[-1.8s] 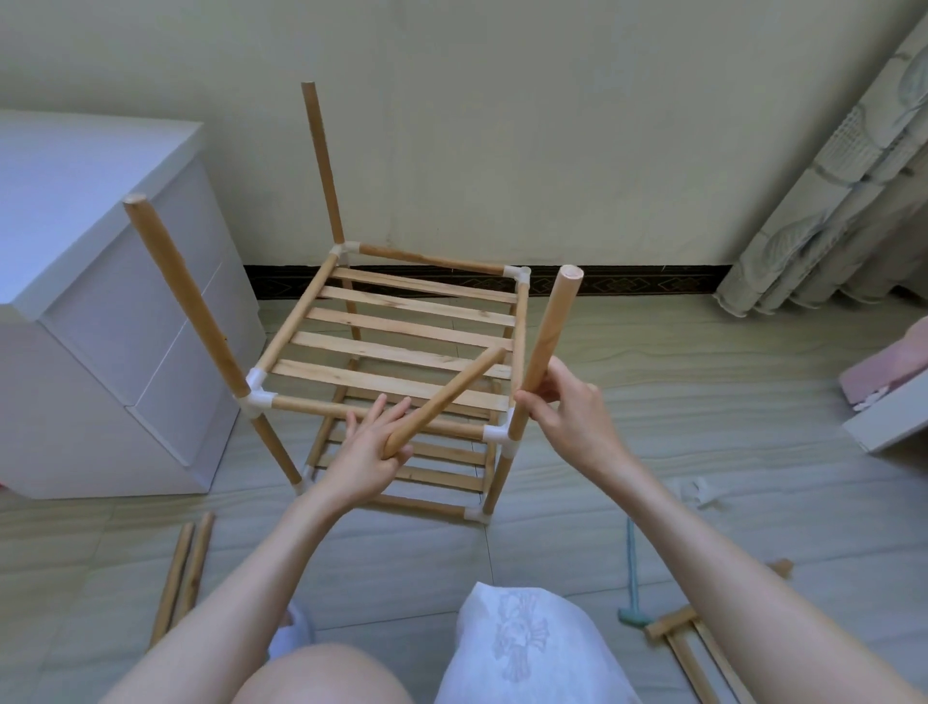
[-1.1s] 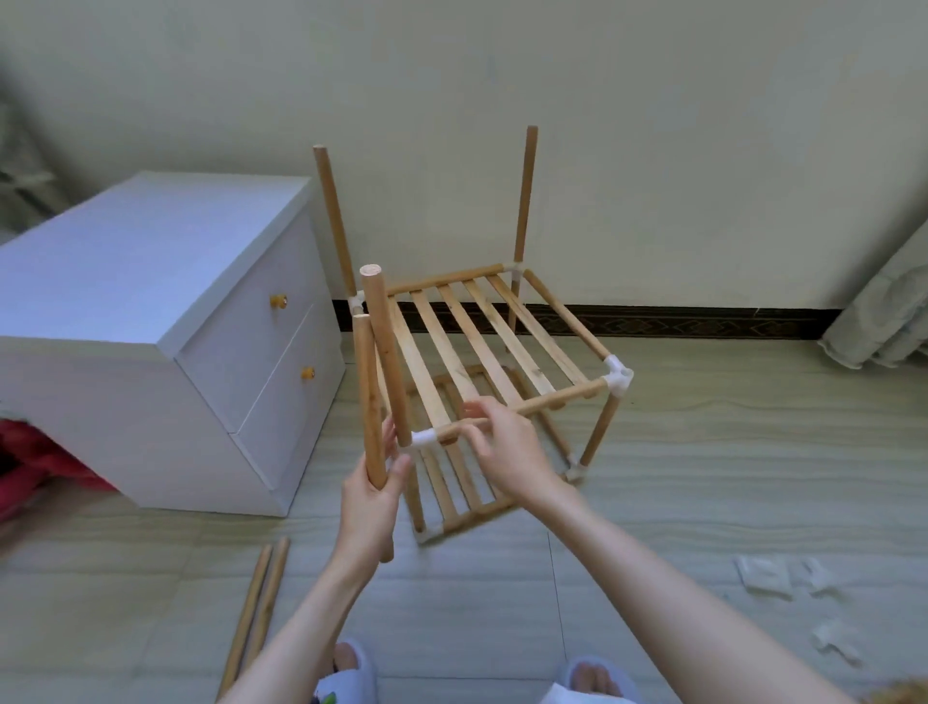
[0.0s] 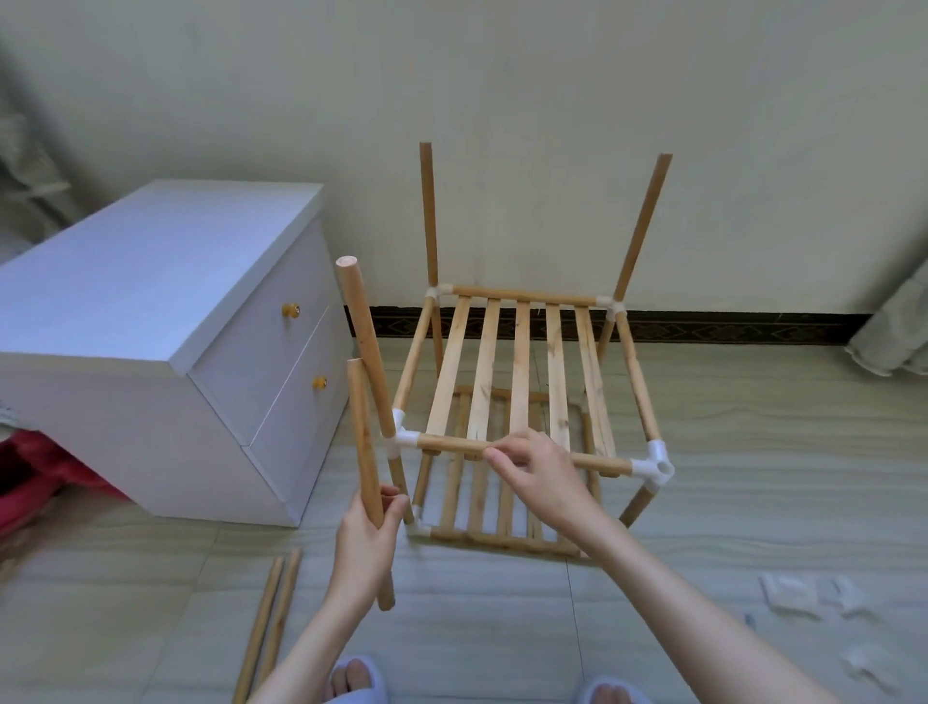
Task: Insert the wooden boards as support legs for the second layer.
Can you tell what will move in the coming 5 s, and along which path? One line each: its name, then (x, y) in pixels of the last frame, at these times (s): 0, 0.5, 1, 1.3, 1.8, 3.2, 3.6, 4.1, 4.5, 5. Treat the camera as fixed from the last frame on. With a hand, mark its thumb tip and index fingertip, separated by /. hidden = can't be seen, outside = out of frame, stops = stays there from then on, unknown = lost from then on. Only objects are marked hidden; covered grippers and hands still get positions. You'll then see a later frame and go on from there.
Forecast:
wooden leg dowel: (370, 486) (556, 428) (808, 398) (755, 385) (737, 384) (751, 391) (739, 392) (727, 389) stops
left hand: (403, 494)/(402, 495) (548, 505)/(558, 464) (522, 484)/(526, 426) (504, 509)/(516, 452) (522, 473)/(526, 422) (532, 451)/(539, 442) (523, 457)/(532, 443) (521, 453)/(532, 441) stops
right hand: (483, 447)/(476, 447) (558, 413)/(551, 427) (822, 356)/(809, 373) (750, 349)/(741, 376) (766, 345)/(715, 379) (777, 375)/(715, 407) (785, 381)/(710, 407) (762, 377)/(699, 411) (797, 296)/(734, 334) (787, 293)/(764, 352)

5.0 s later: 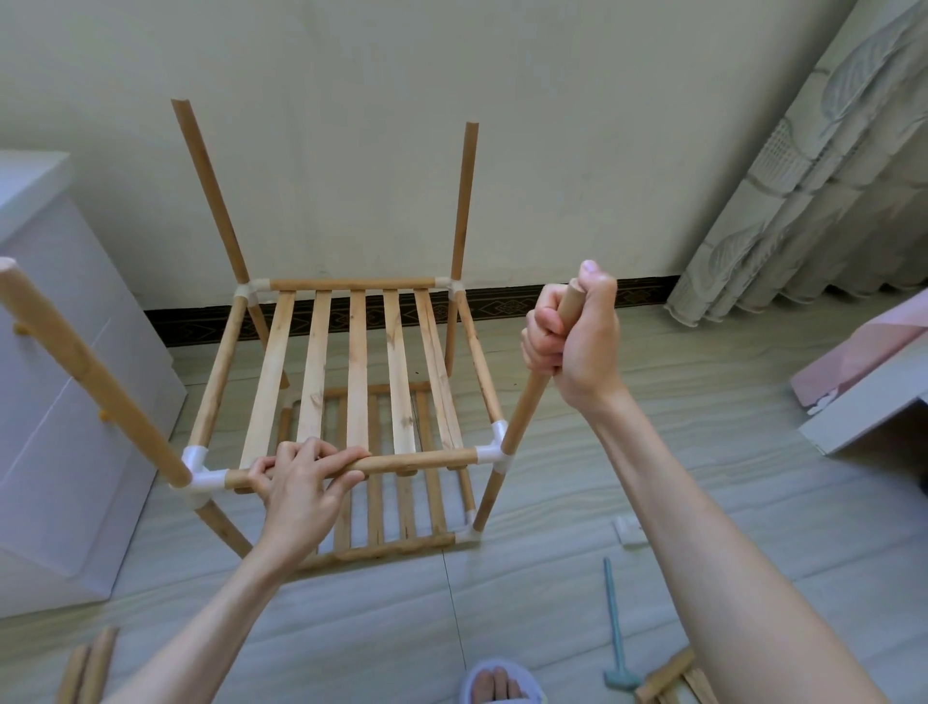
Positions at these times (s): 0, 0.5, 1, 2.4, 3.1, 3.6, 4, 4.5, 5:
white plastic corner connector: (628, 531) (628, 531) (628, 531) (628, 531) (602, 521) (541, 324) (509, 231) (531, 240) (545, 246)
left hand: (357, 462)/(367, 445) (359, 456)/(368, 440) (361, 455)/(371, 437) (498, 659)/(507, 602) (548, 616)/(550, 563) (577, 368)/(521, 299) (482, 227)/(493, 191) (487, 196)/(494, 182) (523, 204)/(534, 188)
right hand: (577, 262)/(561, 325) (575, 266)/(542, 324) (566, 257)/(546, 314) (642, 546)/(643, 519) (605, 494)/(610, 505) (582, 279)/(584, 312) (538, 227)/(524, 205) (597, 190)/(536, 210) (600, 212)/(554, 201)

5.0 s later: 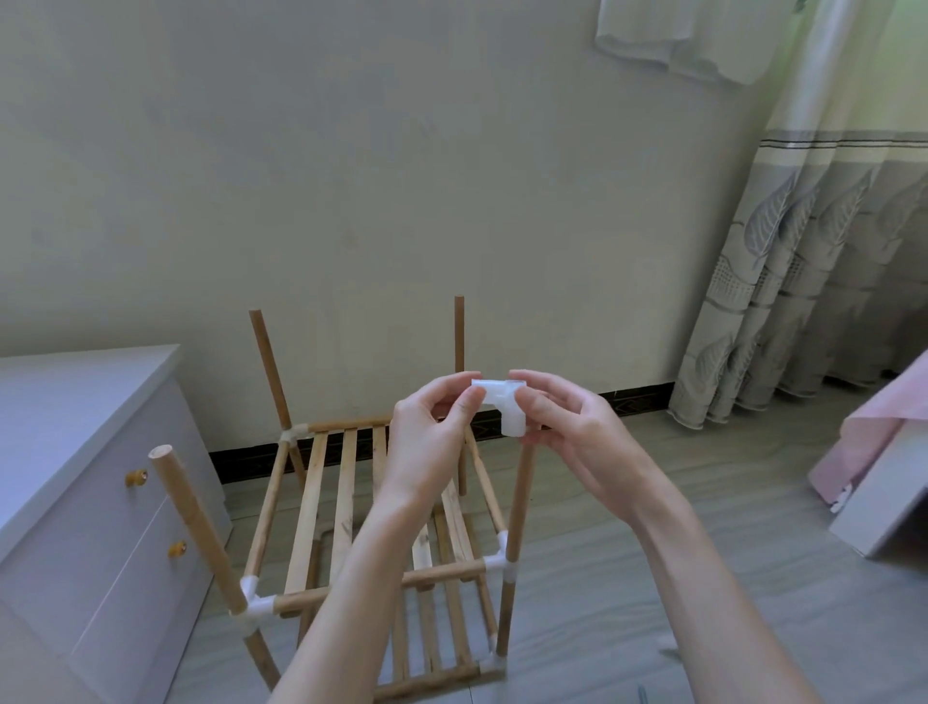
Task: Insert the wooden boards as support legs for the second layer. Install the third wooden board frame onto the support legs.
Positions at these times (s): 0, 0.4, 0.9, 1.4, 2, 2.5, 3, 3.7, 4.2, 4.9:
white plastic corner connector: (502, 402) (518, 393) (512, 392) (523, 380) (527, 397) (527, 409) (529, 408) (508, 402) stops
left hand: (478, 384)/(486, 372) (499, 395)/(501, 388) (508, 412)/(492, 399) (520, 387)/(512, 372) (514, 390)/(513, 373) (519, 404)/(519, 392) (523, 407)/(526, 394) (626, 666)/(624, 606) outside (585, 644)/(589, 618)
right hand: (515, 393)/(500, 377) (533, 375)/(519, 372) (528, 381)/(522, 376) (538, 372)/(531, 372) (537, 384)/(541, 383) (531, 401)/(534, 386) (534, 400)/(536, 386) (756, 660)/(750, 644) outside outside

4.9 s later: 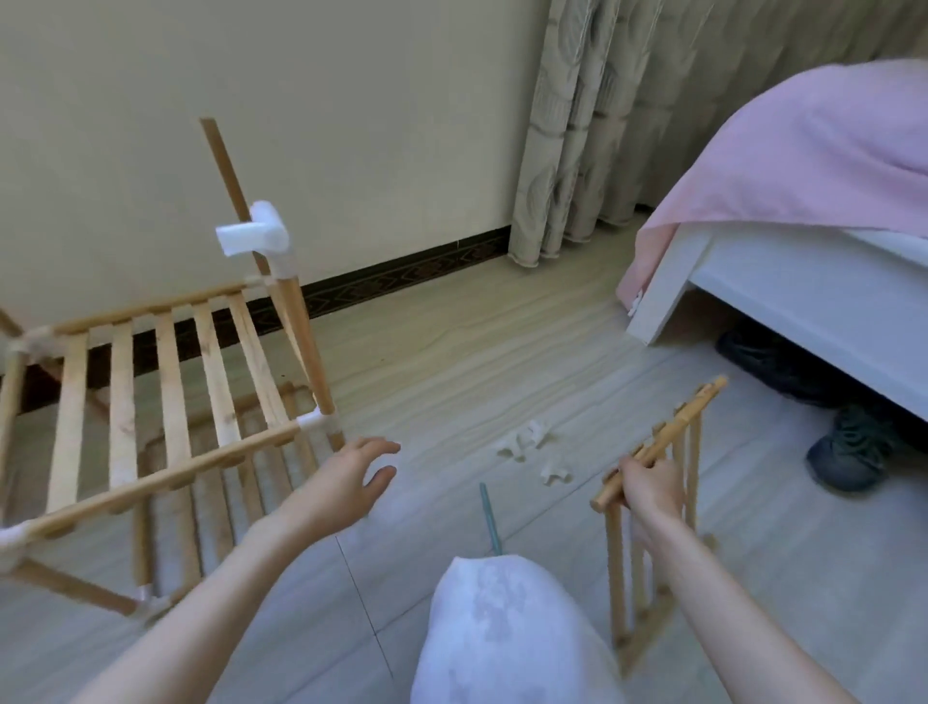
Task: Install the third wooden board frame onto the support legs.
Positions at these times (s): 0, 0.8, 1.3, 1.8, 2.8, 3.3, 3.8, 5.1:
wooden shelf rack: (171, 399) (171, 399) (171, 399) (171, 399) (171, 399) (171, 399) (171, 399) (102, 442)
white plastic corner connector: (261, 238) hidden hidden (258, 221) (268, 248) (257, 256) (247, 252) outside
slatted wooden shelf panel: (660, 523) hidden outside outside outside outside outside outside
right hand: (623, 458)/(619, 464) outside (57, 182)/(109, 209) (154, 200)/(129, 222) (248, 225)/(265, 210) (246, 238)/(260, 217) (245, 248)/(251, 226) (129, 524)/(103, 495)

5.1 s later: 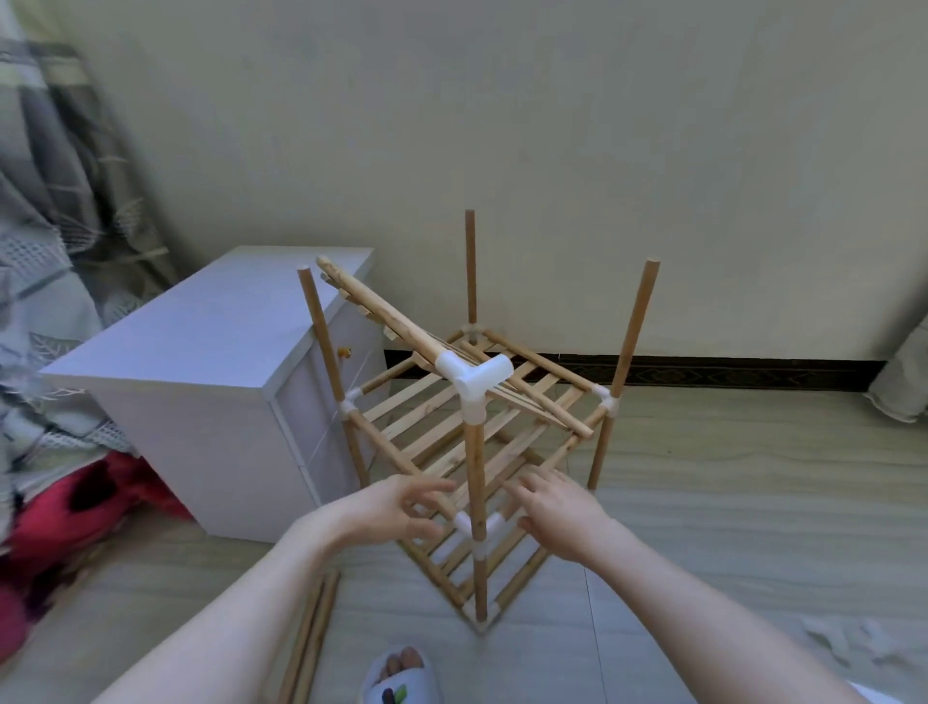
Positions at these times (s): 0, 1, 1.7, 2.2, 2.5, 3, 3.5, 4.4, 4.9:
wooden shelf rack: (476, 428) (525, 418) (514, 412) stops
wooden leg dowel: (476, 473) (412, 407) (399, 386) stops
white plastic corner connector: (473, 380) (473, 380) (473, 380) (473, 380) (473, 380) (473, 380) (473, 380) (390, 300) (390, 301)
wooden crossbar dowel: (316, 639) (316, 639) (316, 639) (308, 664) (322, 655) (339, 509) (528, 315) (561, 291) (551, 289)
left hand: (446, 533)/(466, 485) (421, 433)/(430, 433) (326, 596)/(329, 570) outside/(300, 682) (306, 695)/(313, 665) (333, 569)/(346, 523) (425, 321)/(429, 300) (379, 283)/(377, 274) (381, 286)/(382, 275)
right hand: (518, 505)/(503, 474) (492, 525)/(487, 481) (455, 531)/(458, 514) (492, 698)/(495, 628) (480, 673)/(493, 637) (396, 489)/(409, 477) (516, 301)/(496, 290) (490, 300)/(485, 297) (481, 298)/(477, 297)

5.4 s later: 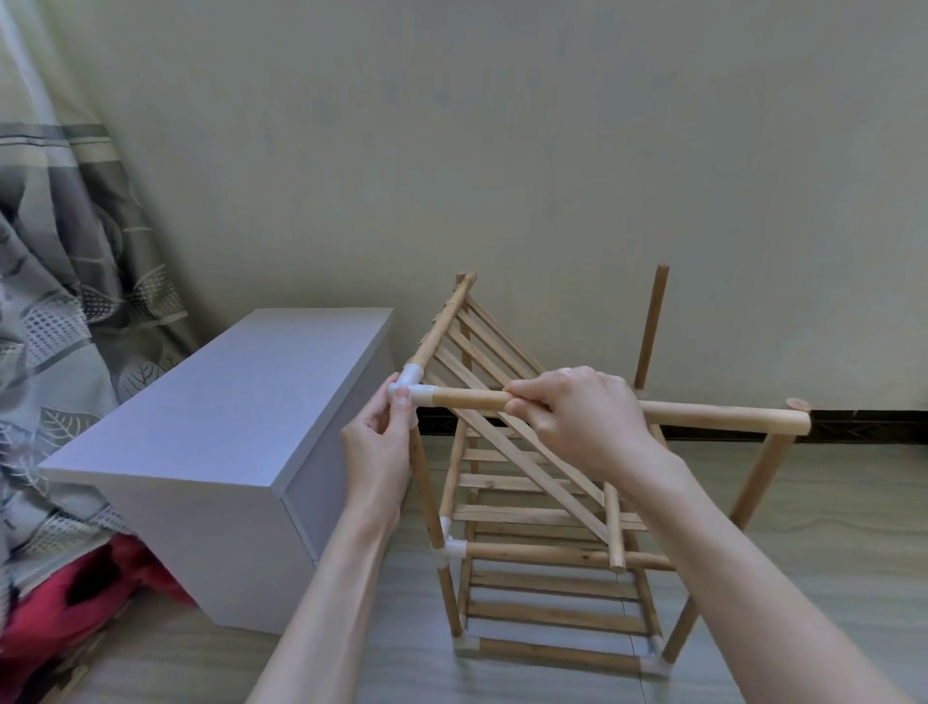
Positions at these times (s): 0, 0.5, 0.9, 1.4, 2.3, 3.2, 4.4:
wooden shelf rack: (551, 501) (555, 498) (559, 494) (551, 500) (583, 489) (583, 489) (565, 507)
wooden leg dowel: (423, 482) (427, 482) (429, 483) (403, 473) hidden hidden (402, 409)
white plastic corner connector: (409, 389) (413, 393) (417, 396) (390, 387) hidden hidden (392, 333)
slatted wooden shelf panel: (515, 406) (526, 404) (507, 388) (473, 374) (512, 447) (512, 447) (513, 386)
wooden crossbar dowel: (616, 411) (628, 412) (614, 414) (575, 404) hidden hidden (502, 376)
white plastic corner connector: hidden hidden hidden hidden outside outside (674, 566)
left hand: (404, 387)/(406, 363) (449, 384)/(444, 337) (661, 466)/(693, 401) (626, 458)/(665, 394) outside outside (532, 602)/(510, 536)
right hand: (509, 387)/(500, 396) (589, 368)/(574, 357) (779, 463)/(775, 435) (730, 500)/(711, 487) outside outside/(859, 700) (666, 565)/(652, 565)

